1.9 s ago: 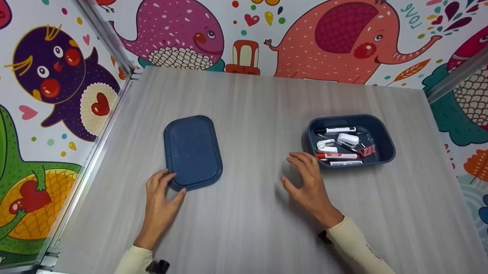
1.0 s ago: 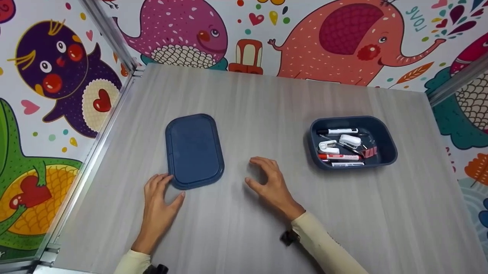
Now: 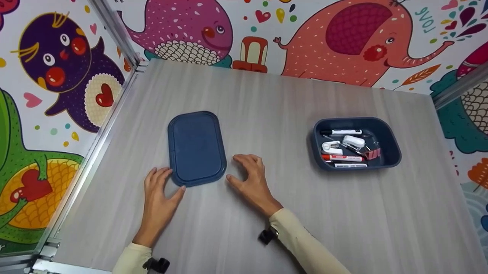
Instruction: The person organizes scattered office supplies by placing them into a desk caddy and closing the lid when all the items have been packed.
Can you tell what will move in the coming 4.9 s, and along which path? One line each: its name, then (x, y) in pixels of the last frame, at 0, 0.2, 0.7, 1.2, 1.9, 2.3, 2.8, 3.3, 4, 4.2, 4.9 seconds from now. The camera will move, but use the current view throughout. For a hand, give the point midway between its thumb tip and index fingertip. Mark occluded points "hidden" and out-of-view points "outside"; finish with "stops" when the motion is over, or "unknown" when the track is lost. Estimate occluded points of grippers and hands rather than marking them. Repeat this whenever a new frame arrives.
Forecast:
dark blue plastic lid: (197, 148) (197, 148) (197, 148) (196, 148) (210, 145) (223, 143) (234, 141) (240, 140) (253, 136) (257, 136) (269, 134)
left hand: (178, 183) (178, 182) (175, 180) (175, 181) (185, 176) (197, 173) (207, 170) (214, 169) (226, 164) (230, 164) (241, 161)
right hand: (230, 171) (228, 170) (223, 170) (222, 170) (237, 169) (249, 170) (258, 170) (265, 169) (277, 168) (281, 168) (293, 168)

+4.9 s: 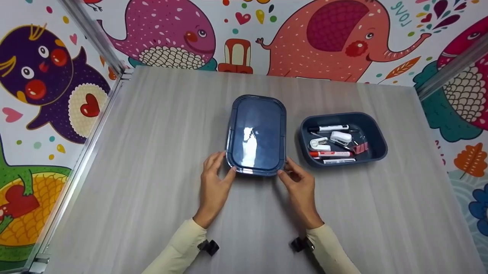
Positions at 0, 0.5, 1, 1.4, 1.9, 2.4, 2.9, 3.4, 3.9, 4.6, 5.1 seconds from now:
dark blue plastic lid: (256, 135) (270, 133) (279, 131) (283, 130) (288, 126) (298, 121) (291, 126) (283, 127) (283, 114) (305, 128) (308, 134)
left hand: (229, 163) (242, 160) (250, 158) (254, 158) (259, 157) (270, 148) (293, 122) (290, 123) (277, 113) (282, 118) (283, 118)
right hand: (281, 167) (295, 167) (306, 165) (310, 160) (308, 155) (314, 151) (304, 154) (287, 158) (294, 155) (327, 148) (330, 159)

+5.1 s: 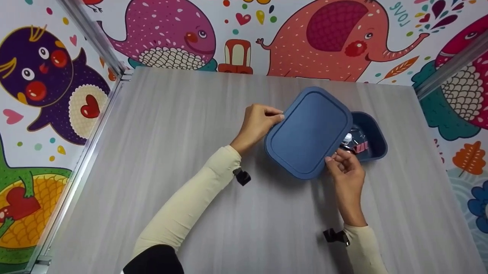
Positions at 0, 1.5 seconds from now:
dark blue plastic lid: (309, 133) (340, 138)
left hand: (284, 118) (318, 120)
right hand: (331, 158) (345, 169)

